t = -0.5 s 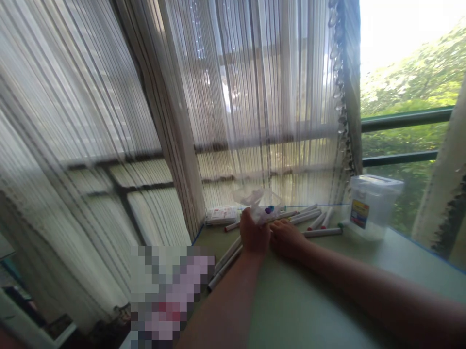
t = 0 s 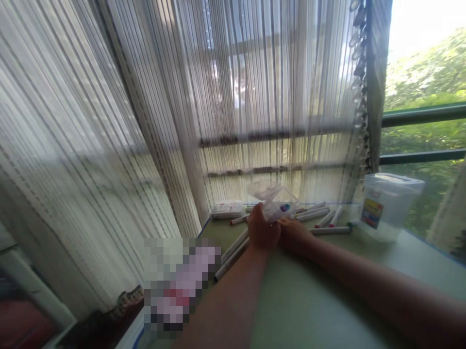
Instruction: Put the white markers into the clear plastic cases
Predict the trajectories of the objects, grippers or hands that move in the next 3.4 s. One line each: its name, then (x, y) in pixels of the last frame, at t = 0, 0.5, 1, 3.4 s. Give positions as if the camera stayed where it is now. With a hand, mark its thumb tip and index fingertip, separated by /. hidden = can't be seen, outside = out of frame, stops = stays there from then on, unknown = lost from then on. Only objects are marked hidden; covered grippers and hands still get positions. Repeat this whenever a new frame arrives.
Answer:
right hand: (276, 231)/(274, 229) (277, 233)/(275, 231) (279, 235)/(271, 226) (353, 242)/(355, 237)

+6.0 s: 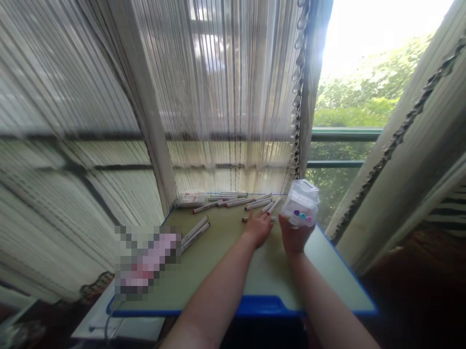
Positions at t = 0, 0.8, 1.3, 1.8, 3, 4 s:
clear plastic marker case with open lid: hidden hidden (276, 208) (267, 211) (266, 207) (273, 204)
white marker with pink cap: hidden hidden (277, 211) (268, 214) (264, 210) (271, 208)
white marker with purple cap: (258, 220) (250, 201) (251, 198) (248, 202) (252, 208) (264, 204)
left hand: (273, 224)/(273, 218) (249, 211)/(249, 205) (248, 208)/(250, 204) (247, 205)/(249, 208) (239, 210)/(247, 209) (249, 198)/(260, 197)

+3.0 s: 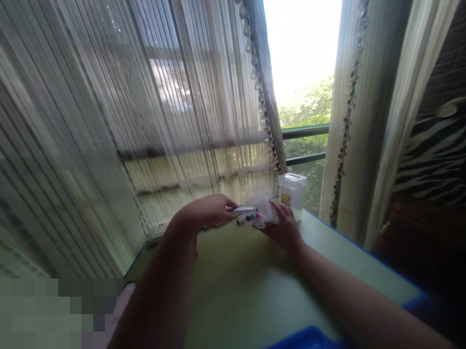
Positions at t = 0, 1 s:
clear plastic marker case with open lid: (261, 212) (268, 206)
white marker with purple cap: (245, 209) (257, 207)
left hand: (229, 220)/(240, 218) (239, 204)/(251, 200)

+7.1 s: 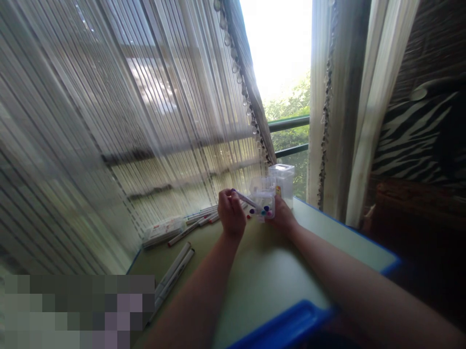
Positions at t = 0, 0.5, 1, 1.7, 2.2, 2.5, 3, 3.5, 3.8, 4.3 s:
clear plastic marker case with open lid: hidden (262, 204) (268, 195) (265, 197) stops
white marker with dark blue cap: (246, 201) (231, 207) (240, 232) (238, 253) stops
white marker with red cap: (252, 215) (252, 215) (252, 215) (256, 217) (256, 217) (256, 217) (255, 218) (252, 215) (244, 199) (245, 199)
left hand: (231, 192)/(234, 194) (208, 189)/(214, 193) (229, 207)/(230, 216) (256, 224)/(253, 226) (256, 222)/(254, 220) (259, 225)/(254, 223) (257, 223)/(254, 221) (251, 221)/(250, 215) (240, 208)/(240, 200) (249, 203)/(246, 198)

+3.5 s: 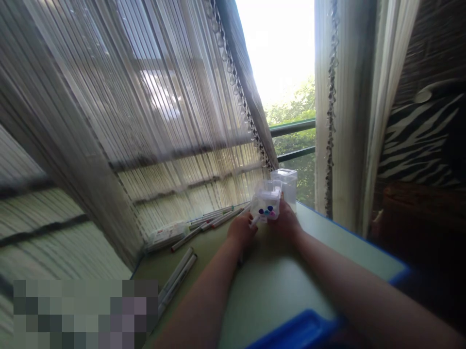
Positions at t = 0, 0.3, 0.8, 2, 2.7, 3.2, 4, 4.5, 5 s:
white marker with red cap: (255, 220) (247, 204) (247, 204) (245, 203) (252, 210) (251, 213) (250, 208) (253, 208) (248, 211)
left hand: (253, 226)/(253, 220) (243, 213)/(243, 204) (251, 208)/(248, 203) (252, 210)/(249, 213) (256, 212)/(253, 212) (255, 213)/(252, 211) (250, 211)/(249, 205) (247, 216)/(249, 208) (240, 217)/(243, 214)

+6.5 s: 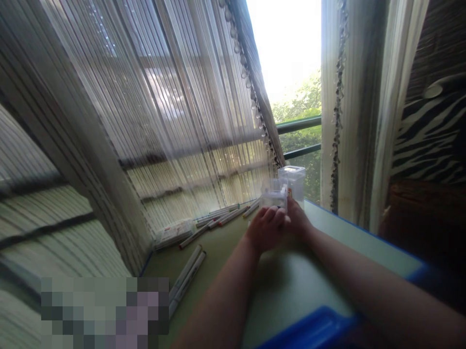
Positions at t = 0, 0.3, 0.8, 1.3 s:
left hand: (285, 223)/(286, 220) (262, 216)/(262, 208) (268, 218)/(268, 211) (268, 218)/(268, 209)

